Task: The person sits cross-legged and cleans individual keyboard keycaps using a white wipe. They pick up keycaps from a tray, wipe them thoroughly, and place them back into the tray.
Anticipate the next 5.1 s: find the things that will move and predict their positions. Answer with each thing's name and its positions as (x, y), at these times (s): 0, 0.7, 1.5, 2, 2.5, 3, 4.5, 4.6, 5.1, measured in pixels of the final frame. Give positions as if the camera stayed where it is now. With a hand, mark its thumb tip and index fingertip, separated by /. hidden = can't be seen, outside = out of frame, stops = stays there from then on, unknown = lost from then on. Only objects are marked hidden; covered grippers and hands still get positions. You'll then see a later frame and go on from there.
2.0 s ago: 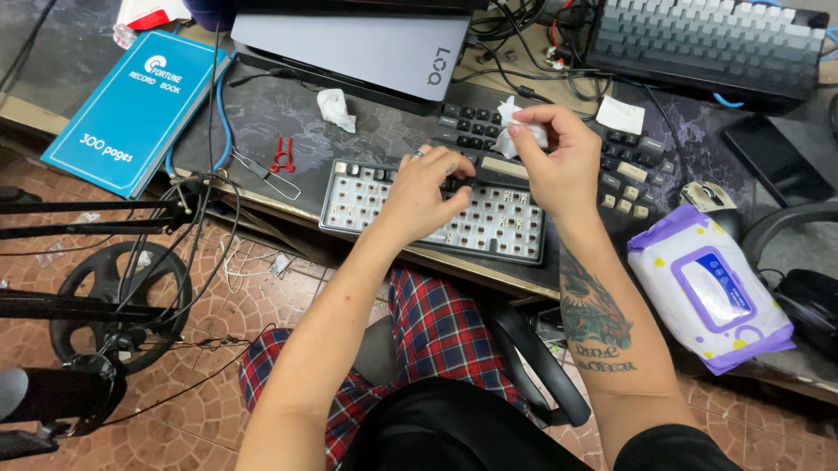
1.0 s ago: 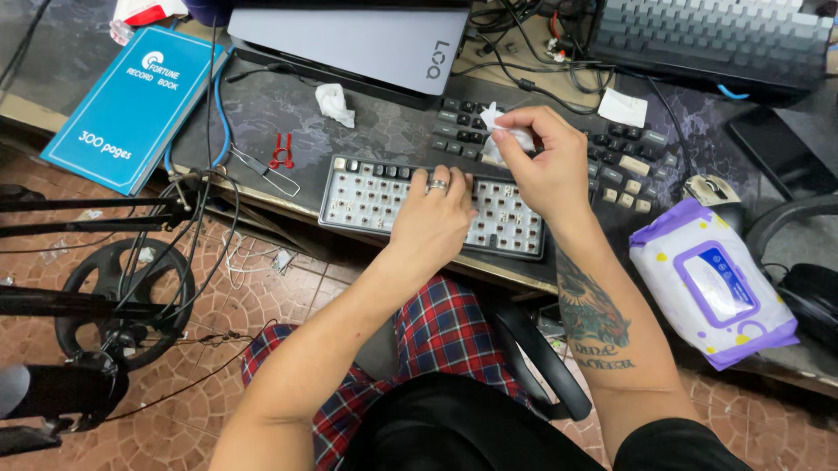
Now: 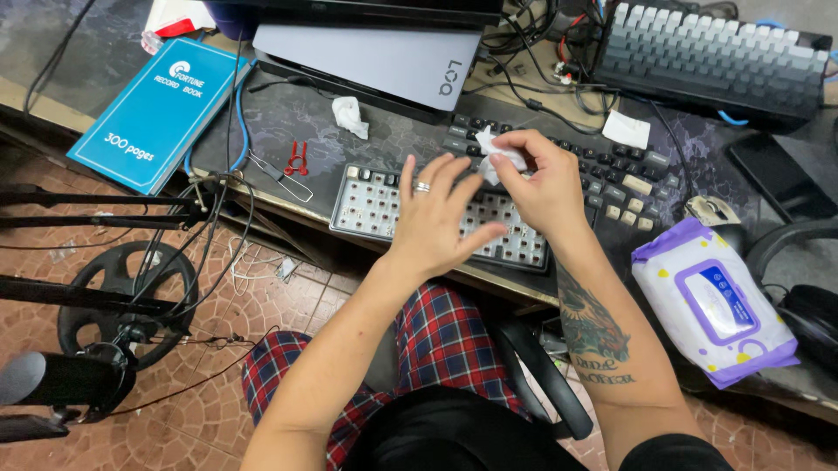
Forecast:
white wet wipe: (498, 157) (453, 183) (467, 180) (547, 210) (664, 166) (668, 149) (446, 186) (438, 172) (433, 175)
left hand: (502, 231)/(476, 177) (449, 179)/(448, 169) (457, 190)/(458, 164) (530, 196)/(537, 182) (612, 154)/(613, 150) (624, 136)/(617, 130) (431, 183)/(439, 173) stops
right hand: (496, 158)/(500, 144) (473, 183)/(471, 162) (487, 185)/(486, 164) (538, 208)/(548, 177) (675, 189)/(668, 173) (664, 183)/(667, 151) (451, 182)/(447, 170) (449, 186)/(444, 172) (450, 191)/(440, 176)

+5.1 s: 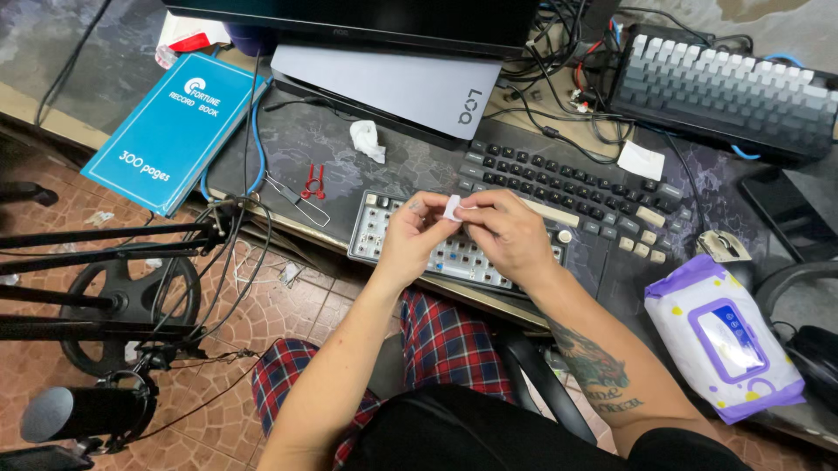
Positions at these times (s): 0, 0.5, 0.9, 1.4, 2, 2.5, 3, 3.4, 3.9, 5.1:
white wet wipe: (453, 209) (466, 217) (462, 220) (476, 210) (454, 209) (455, 210) (455, 207) (459, 218) (454, 217) (457, 210)
right hand: (469, 225)/(460, 212) (479, 216)/(470, 206) (469, 221)/(468, 209) (487, 204)/(484, 193) (463, 223)/(460, 206) (461, 223)/(462, 205) (464, 218)/(465, 201) (466, 216)/(460, 196) (471, 223)/(453, 201) (479, 230)/(454, 208)

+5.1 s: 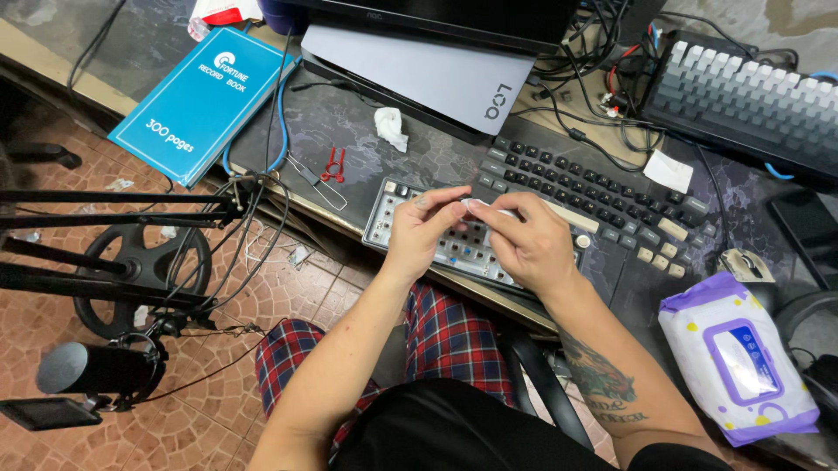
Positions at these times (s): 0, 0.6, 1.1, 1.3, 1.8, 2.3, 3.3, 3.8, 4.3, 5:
white wet wipe: (477, 205) (482, 212) (485, 215) (484, 213) (485, 222) (467, 220) (468, 217) (466, 219) (474, 225) (483, 222)
left hand: (461, 206)/(467, 188) (463, 216)/(464, 200) (463, 220)/(466, 196) (465, 225)/(469, 194) (464, 229)/(467, 198) (462, 223)/(469, 193) (460, 222)/(462, 206) (455, 227)/(448, 203) (457, 225)/(454, 198) (458, 224)/(457, 202)
right hand: (498, 227)/(474, 204) (493, 238)/(474, 213) (494, 236)/(475, 211) (495, 234)/(476, 211) (507, 225)/(497, 208) (491, 235)/(473, 215) (493, 232)/(471, 208) (488, 239)/(471, 217) (494, 232)/(481, 207) (499, 225)/(494, 205)

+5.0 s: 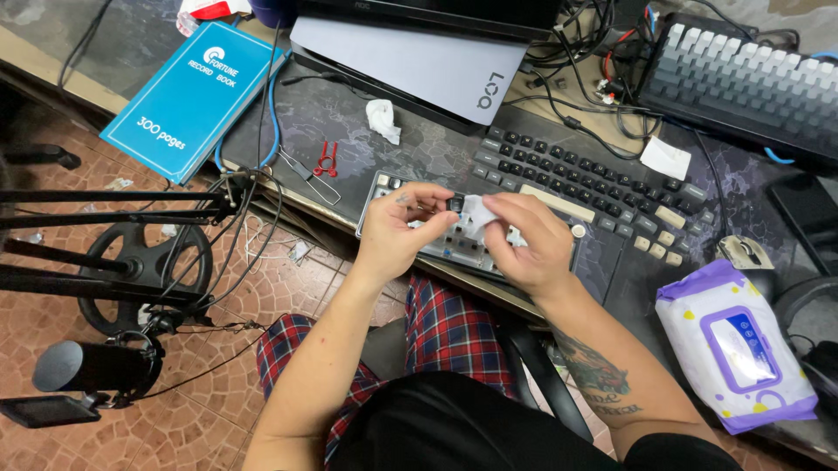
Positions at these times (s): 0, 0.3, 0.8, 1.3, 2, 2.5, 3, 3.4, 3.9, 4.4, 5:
white wet wipe: (477, 216) (471, 212) (478, 232) (576, 166) (557, 171) (552, 173) (643, 201) (717, 223) (695, 195) (617, 182) (463, 199)
black keycap: (456, 203) (454, 208) (460, 208) (510, 211) (514, 210) hidden hidden hidden hidden hidden hidden
black keycap: hidden hidden hidden hidden hidden hidden hidden hidden hidden (594, 162) (446, 179)
left hand: (452, 218)/(451, 196) (453, 223)/(452, 202) (457, 221)/(456, 200) (519, 225)/(520, 208) (511, 221)/(518, 210) (511, 227)/(513, 221) (526, 193)/(536, 180) (645, 189)/(647, 185) (657, 177)/(662, 176) (584, 162)/(596, 151) (446, 187)/(443, 160)
right hand: (493, 218)/(488, 198) (485, 225)/(465, 207) (498, 236)/(479, 228) (593, 157)/(580, 144) (569, 163)/(556, 151) (565, 165)/(554, 151) (555, 191)/(551, 182) (737, 225)/(723, 215) (695, 239)/(689, 210) (623, 183)/(637, 171) (471, 195)/(474, 183)

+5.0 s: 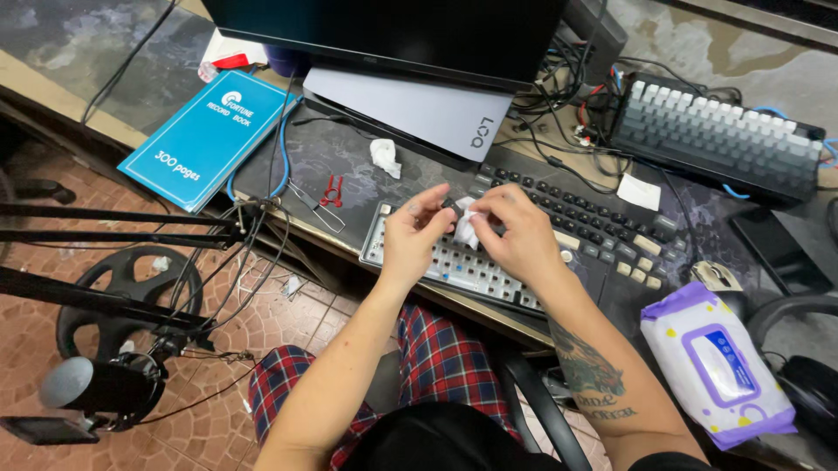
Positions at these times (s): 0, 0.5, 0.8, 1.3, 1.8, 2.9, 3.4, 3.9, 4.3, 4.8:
black keycap: (449, 204) (460, 211) (462, 214) hidden hidden hidden (458, 213) (456, 217) stops
left hand: (449, 212)/(447, 187) (458, 220)/(464, 202) (455, 223)/(460, 204) (460, 228)/(465, 209) (450, 224)/(451, 203) (458, 228)/(464, 208) (452, 221)/(456, 195) (453, 227)/(454, 208) stops
right hand: (474, 219)/(476, 209) (479, 222)/(489, 205) (481, 220)/(473, 204) (478, 214)/(486, 202) (469, 231)/(463, 215) (480, 225)/(474, 211) (476, 225)/(469, 208) (475, 236)/(467, 219) (477, 227)/(474, 212) (473, 227)/(474, 218)

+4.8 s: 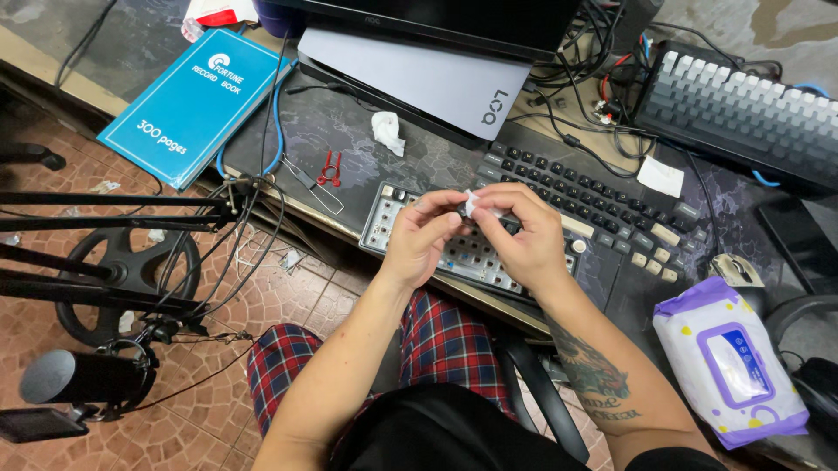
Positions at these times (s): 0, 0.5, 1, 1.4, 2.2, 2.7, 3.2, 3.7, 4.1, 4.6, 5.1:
white wet wipe: (470, 203) (468, 199) (466, 200) (483, 201) (487, 204) (618, 227) (599, 268) (596, 267) (592, 260) (640, 257) hidden
black keycap: (461, 208) (461, 204) hidden hidden (466, 207) (546, 219) (543, 229) hidden hidden hidden (523, 230)
left hand: (453, 216)/(460, 196) (454, 208)/(457, 197) (455, 209)/(460, 194) (462, 220)/(471, 197) (467, 221)/(467, 189) (533, 232)/(541, 217) (531, 238)/(537, 226) (529, 238)/(533, 232) (522, 240)/(540, 215) (577, 242)/(595, 219) (670, 213)/(684, 206)
right hand: (477, 213)/(479, 205) (474, 217)/(473, 196) (473, 214)/(470, 197) (481, 205)/(481, 193) (481, 207)/(483, 193) (606, 221)/(613, 214) (582, 261)/(586, 253) (578, 259)/(581, 253) (577, 256)/(580, 249) (627, 250)/(642, 241) outside

